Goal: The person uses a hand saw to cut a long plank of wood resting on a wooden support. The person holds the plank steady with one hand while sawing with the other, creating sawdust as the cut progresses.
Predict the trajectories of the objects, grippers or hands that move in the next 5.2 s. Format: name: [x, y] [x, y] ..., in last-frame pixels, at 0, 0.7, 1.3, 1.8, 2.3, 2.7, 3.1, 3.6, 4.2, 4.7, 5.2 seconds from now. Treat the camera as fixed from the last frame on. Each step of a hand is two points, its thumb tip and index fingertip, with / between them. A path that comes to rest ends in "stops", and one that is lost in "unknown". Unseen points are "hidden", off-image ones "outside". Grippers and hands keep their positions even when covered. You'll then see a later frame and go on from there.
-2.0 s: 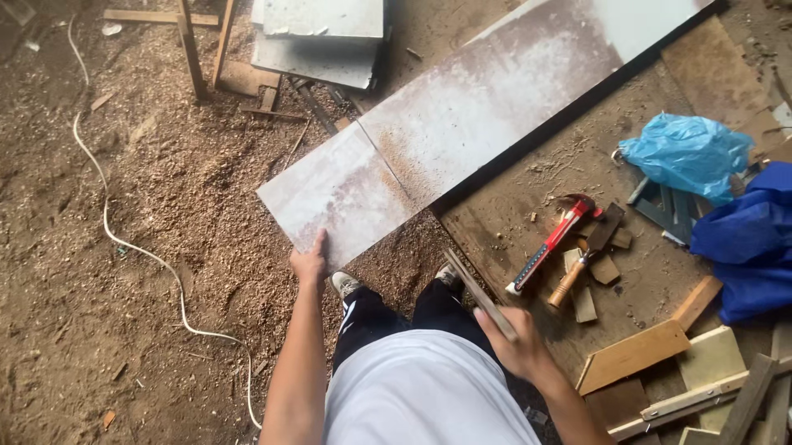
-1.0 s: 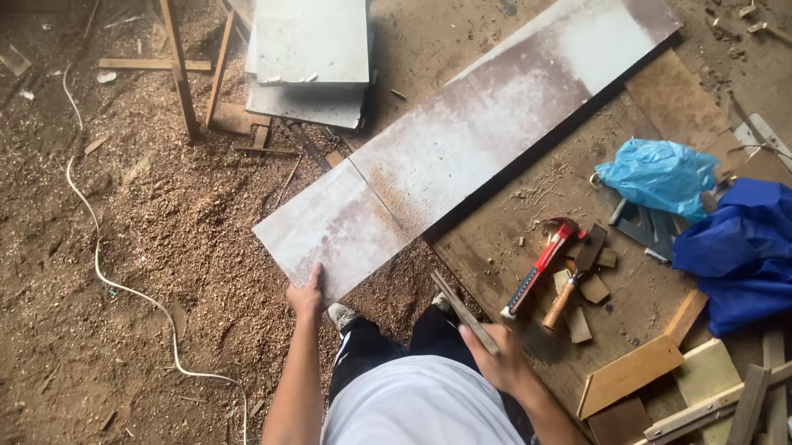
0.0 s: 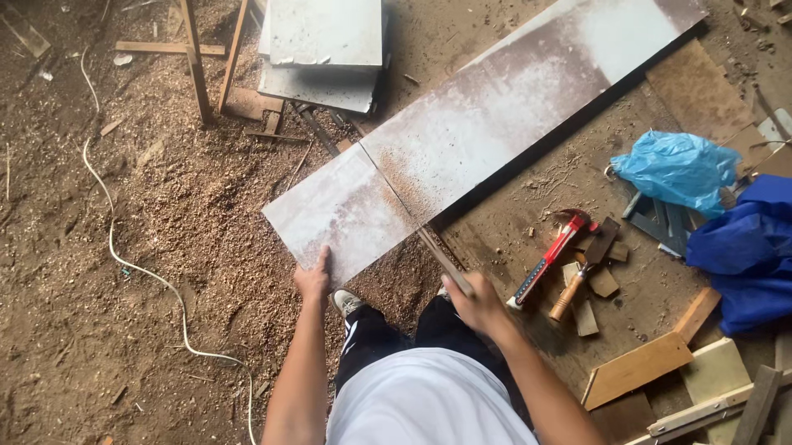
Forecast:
hand saw with wooden handle: [417, 226] [458, 270] [425, 235] [411, 220] [448, 261] [409, 215] [426, 236] [407, 205] [454, 270] [401, 203] [436, 248]
right hand: [445, 278]/[458, 301] [494, 325]/[511, 351] [451, 287]/[464, 308] [434, 267]/[447, 290] [476, 314]/[493, 338] [432, 256]/[445, 278] [456, 291]/[467, 312] [432, 245]/[441, 265] [487, 325]/[500, 351] [423, 244]/[435, 265] [467, 301]/[481, 327]

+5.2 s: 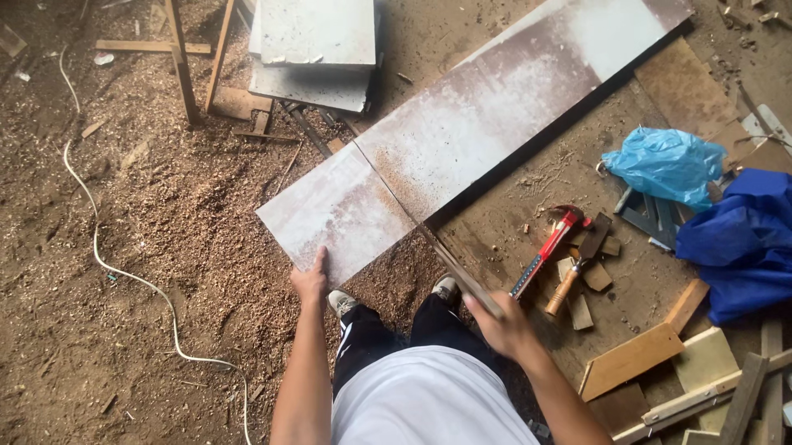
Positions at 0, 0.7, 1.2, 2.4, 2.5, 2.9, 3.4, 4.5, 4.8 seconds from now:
hand saw with wooden handle: [436, 246] [455, 270] [398, 197] [449, 269] [447, 257] [401, 205] [437, 245] [398, 200] [452, 264]
right hand: [468, 297]/[482, 323] [490, 329]/[508, 356] [420, 238]/[433, 260] [484, 332]/[503, 359] [480, 313]/[489, 337] [428, 251]/[438, 272] [471, 296]/[483, 316] [419, 237]/[431, 257] [489, 326]/[505, 350]

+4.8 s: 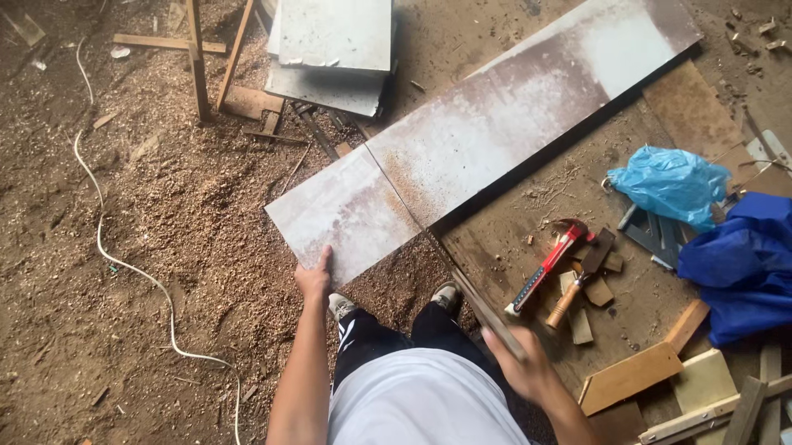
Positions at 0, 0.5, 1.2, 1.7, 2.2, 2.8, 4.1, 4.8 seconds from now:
hand saw with wooden handle: [454, 269] [402, 204] [416, 224] [471, 290] [409, 209] [434, 230] [439, 245] [404, 216]
right hand: [488, 332]/[502, 357] [425, 242]/[436, 263] [440, 274]/[453, 295] [508, 351]/[522, 379] [430, 249]/[441, 271] [465, 284]/[467, 304] [471, 298]/[481, 322] [431, 263]/[442, 285]

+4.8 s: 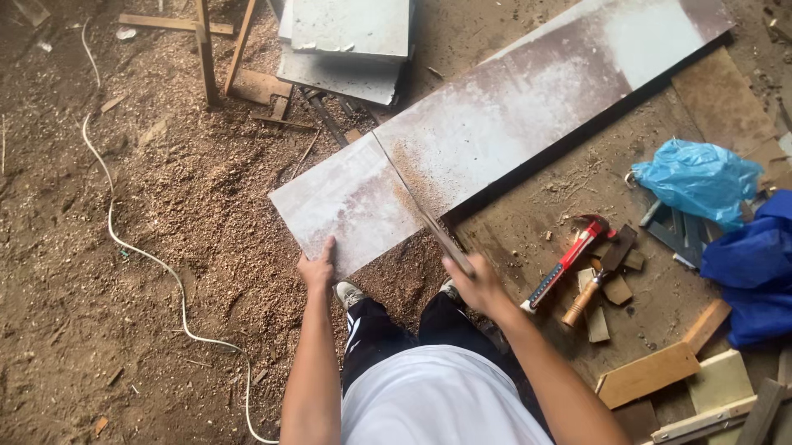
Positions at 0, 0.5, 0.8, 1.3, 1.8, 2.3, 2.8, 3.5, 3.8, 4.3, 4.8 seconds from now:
hand saw with wooden handle: [421, 210] [434, 226] [419, 206] [435, 234] [466, 267] [423, 210] [450, 247] [466, 272] [421, 207] [468, 280] [433, 223]
right hand: [447, 260]/[458, 282] [459, 276]/[472, 299] [445, 257]/[456, 281] [457, 289]/[466, 313] [495, 328]/[510, 355] [443, 255]/[456, 277] [478, 303]/[487, 324] [500, 335]/[514, 358] [449, 255]/[459, 276] [505, 350]/[520, 378] [461, 278]/[472, 300]

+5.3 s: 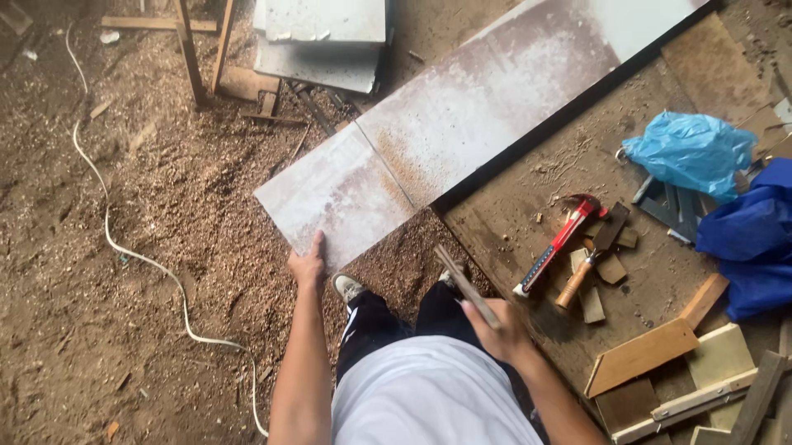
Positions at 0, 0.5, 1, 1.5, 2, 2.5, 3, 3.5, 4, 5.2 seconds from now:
hand saw with wooden handle: [438, 247] [445, 252] [415, 208] [465, 271] [417, 216] [432, 228] [454, 269] [409, 205] [459, 273] [422, 213]
right hand: [467, 304]/[482, 326] [473, 310]/[488, 335] [443, 257]/[458, 277] [505, 337]/[521, 363] [445, 269]/[458, 291] [464, 281]/[474, 303] [487, 334]/[501, 361] [439, 257]/[449, 280] [496, 335]/[512, 363] [452, 265]/[464, 285]

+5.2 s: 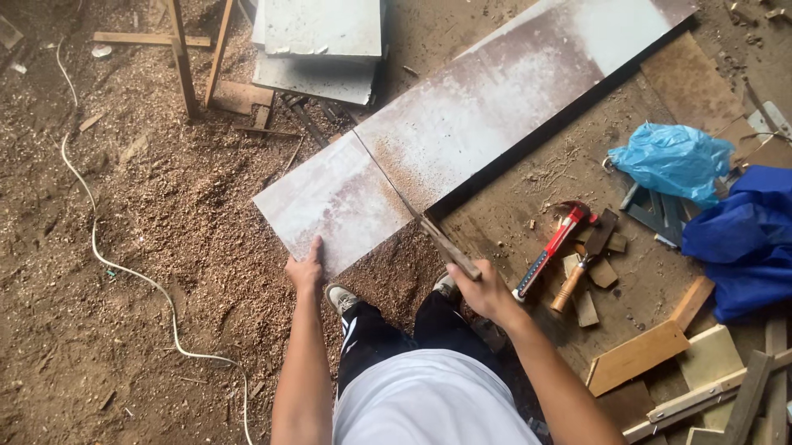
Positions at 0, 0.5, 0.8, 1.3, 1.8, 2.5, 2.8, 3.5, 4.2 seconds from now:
hand saw with wooden handle: [420, 218] [446, 250] [406, 206] [437, 250] [448, 262] [434, 241] [453, 267] [452, 255] [453, 259]
right hand: [450, 268]/[463, 288] [482, 307]/[488, 327] [433, 251]/[446, 271] [468, 302]/[480, 327] [483, 322]/[495, 348] [462, 297]/[476, 320] [485, 321]/[495, 340] [481, 309]/[491, 330] [482, 312]/[496, 334]

